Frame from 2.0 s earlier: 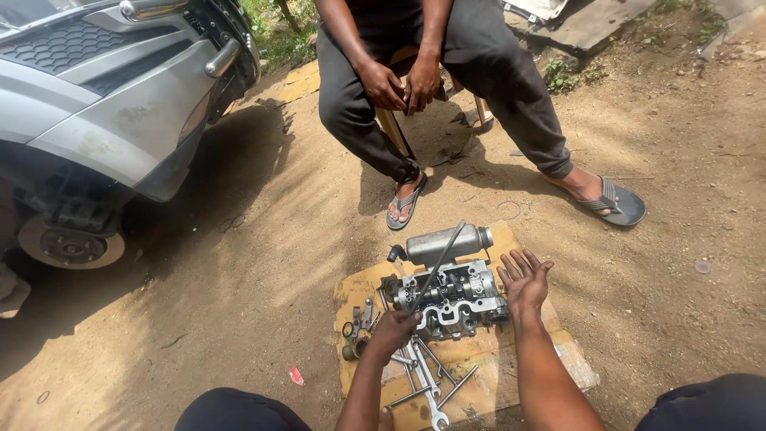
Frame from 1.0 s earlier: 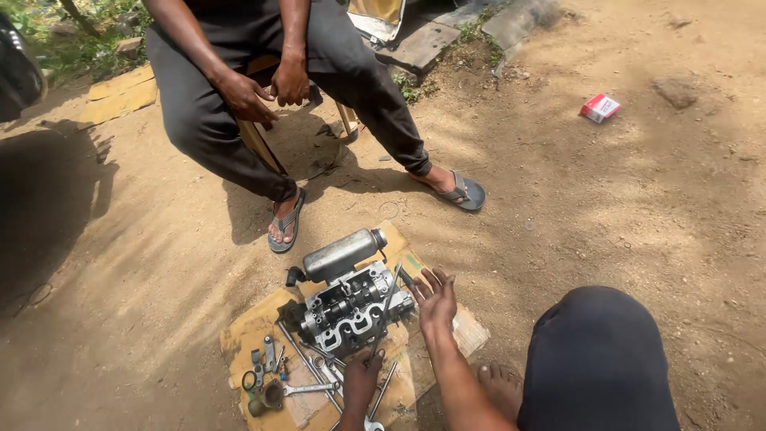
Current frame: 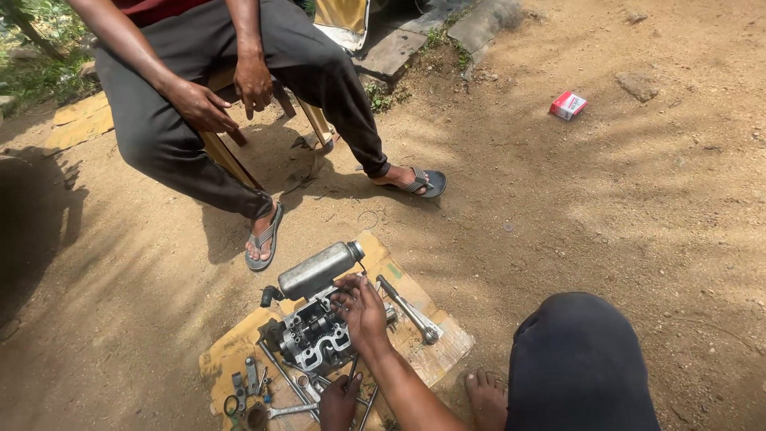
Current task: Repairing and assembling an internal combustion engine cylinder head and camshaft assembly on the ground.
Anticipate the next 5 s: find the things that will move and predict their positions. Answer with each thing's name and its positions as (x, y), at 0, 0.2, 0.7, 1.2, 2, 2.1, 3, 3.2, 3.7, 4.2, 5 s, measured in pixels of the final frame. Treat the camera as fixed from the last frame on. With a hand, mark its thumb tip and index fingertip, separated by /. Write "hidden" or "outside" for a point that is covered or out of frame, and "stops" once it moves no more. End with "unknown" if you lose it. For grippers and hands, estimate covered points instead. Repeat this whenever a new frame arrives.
long L-shaped steel socket wrench: (356, 357) (362, 348) (347, 339) (344, 356) (349, 358) (349, 358) (353, 360) (352, 361) (356, 363) (358, 366) (362, 373)
left hand: (359, 374)/(351, 389) (360, 379)/(354, 395) (333, 381)/(321, 398) (319, 389)/(310, 412) (322, 394)/(315, 412) (322, 395)/(315, 413) (325, 398)/(318, 417) (326, 396)/(316, 421) (330, 401)/(321, 430) (334, 407)/outside (341, 416)/outside
right hand: (367, 277)/(350, 277) (376, 282)/(360, 284) (417, 276)/(411, 272) (382, 300)/(380, 288) (382, 298)/(380, 289) (383, 298)/(380, 288) (383, 300)/(381, 291) (390, 300)/(385, 291) (388, 320)/(388, 293) (389, 320)/(387, 293) (390, 313)/(388, 294)

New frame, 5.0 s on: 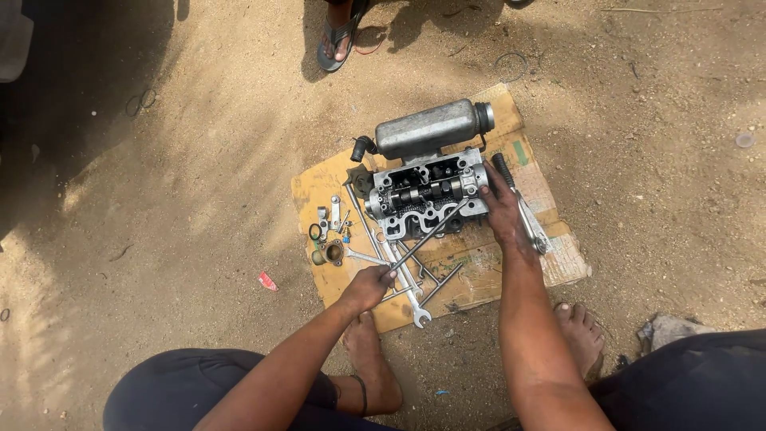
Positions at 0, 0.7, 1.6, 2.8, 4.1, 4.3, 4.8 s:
long L-shaped steel socket wrench: (426, 237) (427, 236) (442, 241) (449, 243) (364, 185) (380, 179) (404, 176)
left hand: (395, 272)/(390, 283) (397, 271)/(392, 279) (425, 284)/(420, 303) (441, 289)/(437, 310) (328, 209)/(316, 220) (341, 200)/(333, 204) (361, 187)/(350, 190)
right hand: (480, 187)/(485, 161) (480, 187)/(483, 162) (477, 183)/(483, 159) (480, 171)/(482, 155) stops

